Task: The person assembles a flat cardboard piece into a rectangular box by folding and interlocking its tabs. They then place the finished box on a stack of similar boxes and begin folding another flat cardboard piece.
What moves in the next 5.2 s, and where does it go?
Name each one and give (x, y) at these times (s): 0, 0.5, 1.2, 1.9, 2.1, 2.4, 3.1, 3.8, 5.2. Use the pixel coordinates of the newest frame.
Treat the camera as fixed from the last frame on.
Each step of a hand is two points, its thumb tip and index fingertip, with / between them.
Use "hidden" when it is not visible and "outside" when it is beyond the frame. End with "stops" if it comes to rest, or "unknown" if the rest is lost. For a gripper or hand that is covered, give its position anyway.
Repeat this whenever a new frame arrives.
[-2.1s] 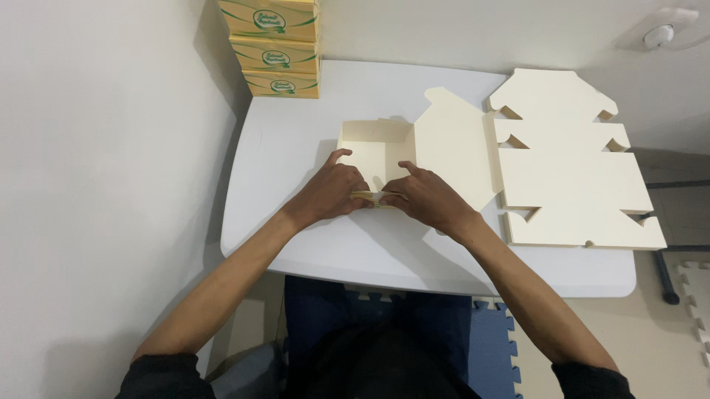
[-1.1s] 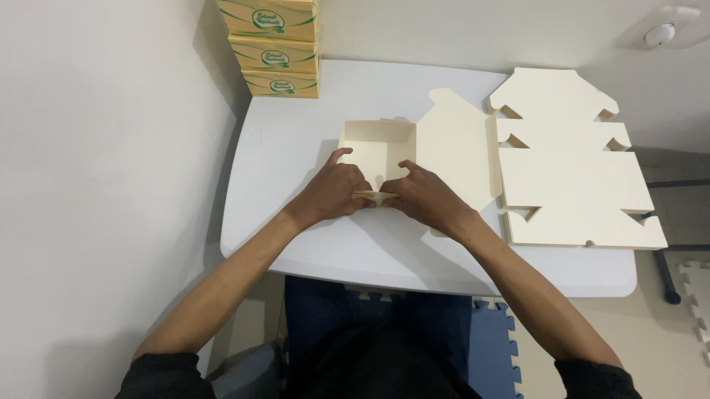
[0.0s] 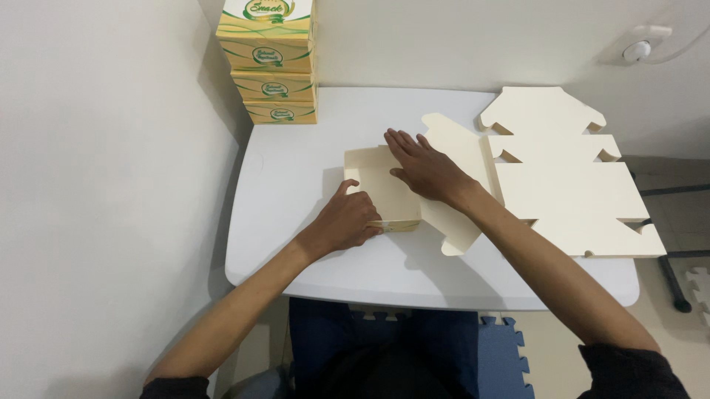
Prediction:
yellow and white snack box: (383, 188) (384, 190) (386, 190) (392, 194) (392, 195) (388, 190) (383, 165) (379, 169) (406, 198)
left hand: (378, 231)/(377, 225) (380, 233)/(379, 225) (388, 239)/(385, 229) (417, 239)/(401, 212) (415, 241)/(405, 212) (409, 231)/(400, 201) (362, 200)/(379, 183) (402, 239)/(405, 204) (367, 207)/(365, 175)
right hand: (393, 171)/(386, 138) (386, 167)/(377, 145) (439, 139)/(432, 101) (458, 171)/(466, 133) (460, 170)/(470, 128) (459, 162)/(467, 130) (458, 217)/(460, 203) (460, 221)/(482, 158) (454, 185)/(447, 157)

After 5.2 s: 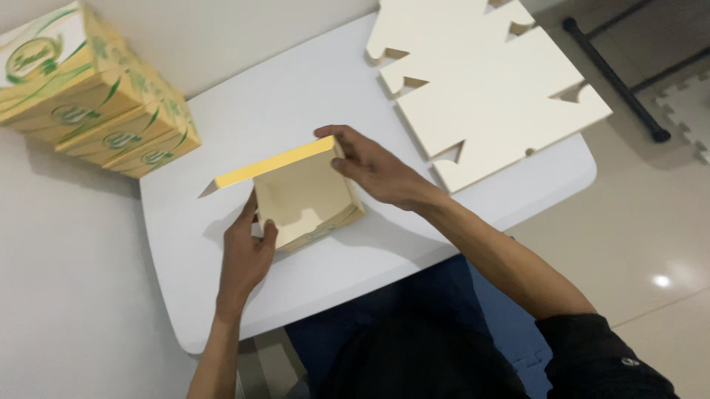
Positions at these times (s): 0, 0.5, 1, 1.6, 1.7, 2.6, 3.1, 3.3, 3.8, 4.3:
yellow and white snack box: (304, 197) (302, 195) (300, 197) (289, 199) (290, 198) (291, 182) (294, 182) (295, 181) (295, 189) (280, 184)
left hand: (270, 226)/(256, 191) (278, 226)/(269, 201) (257, 225)/(204, 209) (251, 211)/(242, 190) (247, 209)/(242, 189) (252, 200)/(238, 172) (256, 198)/(247, 175) (261, 215)/(237, 165) (264, 224)/(252, 189) (264, 224)/(253, 185)
right hand: (342, 162)/(323, 133) (337, 200)/(325, 159) (352, 207)/(326, 164) (315, 211)/(312, 168) (314, 209)/(312, 167) (319, 185)/(313, 146) (318, 190)/(315, 149) (323, 190)/(315, 150) (325, 197)/(309, 171) (314, 197)/(299, 170)

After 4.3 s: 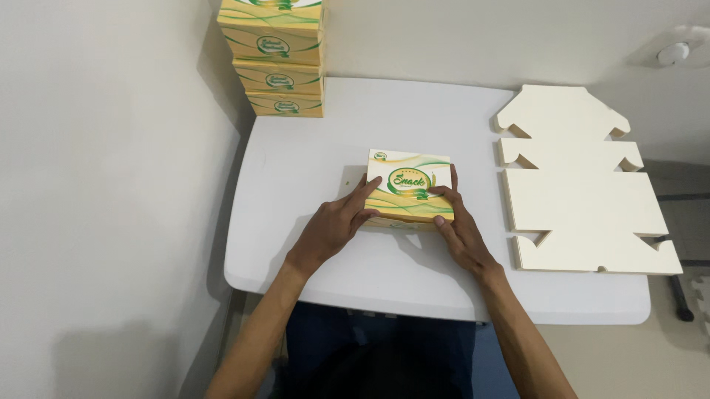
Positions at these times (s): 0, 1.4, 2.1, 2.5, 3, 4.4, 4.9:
yellow and white snack box: (408, 187) (409, 188) (409, 189) (409, 188) (409, 185) outside outside
left hand: (376, 212)/(381, 175) (382, 213)/(385, 177) (375, 205)/(384, 175) (394, 186)/(383, 158) (387, 177)/(366, 151) outside unknown
right hand: (433, 212)/(428, 184) (447, 218)/(442, 181) (434, 209)/(433, 182) (441, 197)/(449, 159) (434, 175)/(440, 150) (453, 237)/(440, 219) (459, 236)/(448, 219)

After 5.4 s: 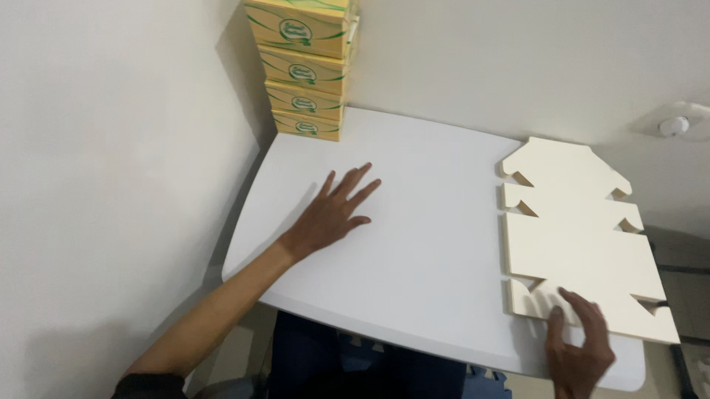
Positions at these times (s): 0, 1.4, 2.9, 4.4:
flat cream die-cut cardboard sheet: (577, 233) (579, 228) (557, 229) (648, 247)
left hand: (370, 220)/(378, 181) (378, 232)/(381, 201) (496, 270)/(515, 239) (505, 252)/(507, 229)
right hand: (555, 304)/(562, 291) (559, 296)/(560, 284) (551, 313)/(559, 303) (697, 328)/(685, 318)

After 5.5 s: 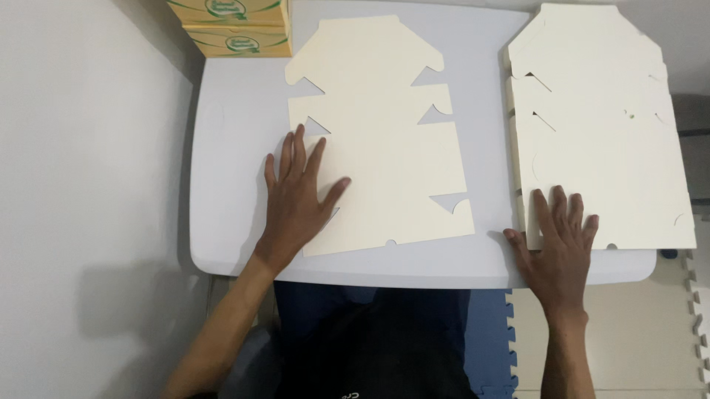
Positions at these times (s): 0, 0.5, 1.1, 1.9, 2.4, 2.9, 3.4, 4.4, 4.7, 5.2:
flat cream die-cut cardboard sheet: (375, 135) (389, 134) (398, 161) (399, 182) (396, 177) (400, 172) (400, 170) (402, 169) (402, 169) (403, 177)
left hand: (346, 178)/(323, 140) (370, 209)/(359, 164) (392, 308)/(384, 247) (390, 266)/(382, 248) (362, 268)/(376, 252) (369, 261)/(386, 241) (374, 264)/(386, 249) (381, 245)/(380, 203) (378, 243)/(375, 191) (384, 252)/(383, 212)
right hand: (505, 225)/(537, 192) (451, 240)/(464, 217) (411, 303)/(425, 245) (430, 267)/(431, 259) (440, 279)/(420, 255) (442, 267)/(421, 243) (442, 269)/(421, 247) (424, 254)/(400, 237) (403, 277)/(397, 234) (405, 273)/(402, 239)

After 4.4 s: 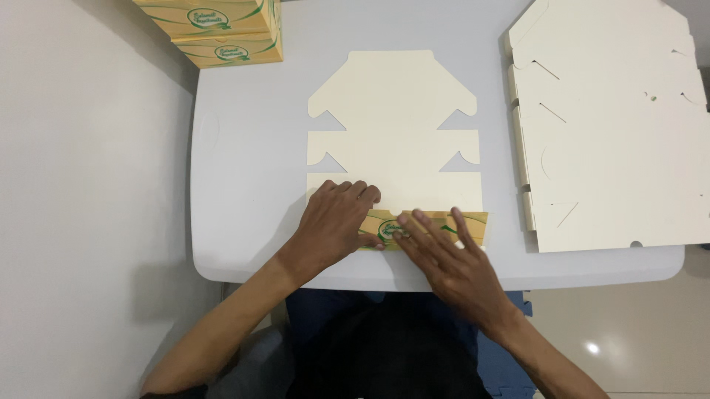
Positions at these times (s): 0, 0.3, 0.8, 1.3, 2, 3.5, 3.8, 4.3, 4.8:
flat cream die-cut cardboard sheet: (394, 168) (394, 168) (394, 178) (388, 201) (399, 200) (400, 212) (401, 198) (393, 177) (394, 163)
left hand: (376, 247)/(375, 203) (373, 245)/(369, 192) (379, 254)/(377, 213) (362, 279)/(377, 287) (313, 325)/(327, 250) (316, 321)/(340, 248) (302, 279)/(337, 234) (296, 208)/(319, 161) (362, 110)/(326, 65)
right hand: (419, 255)/(393, 239) (398, 279)/(391, 236) (400, 276)/(394, 241) (459, 303)/(467, 263) (461, 301)/(433, 276) (508, 384)/(456, 284) (458, 305)/(437, 290) (447, 262)/(440, 216) (418, 117)/(457, 47)

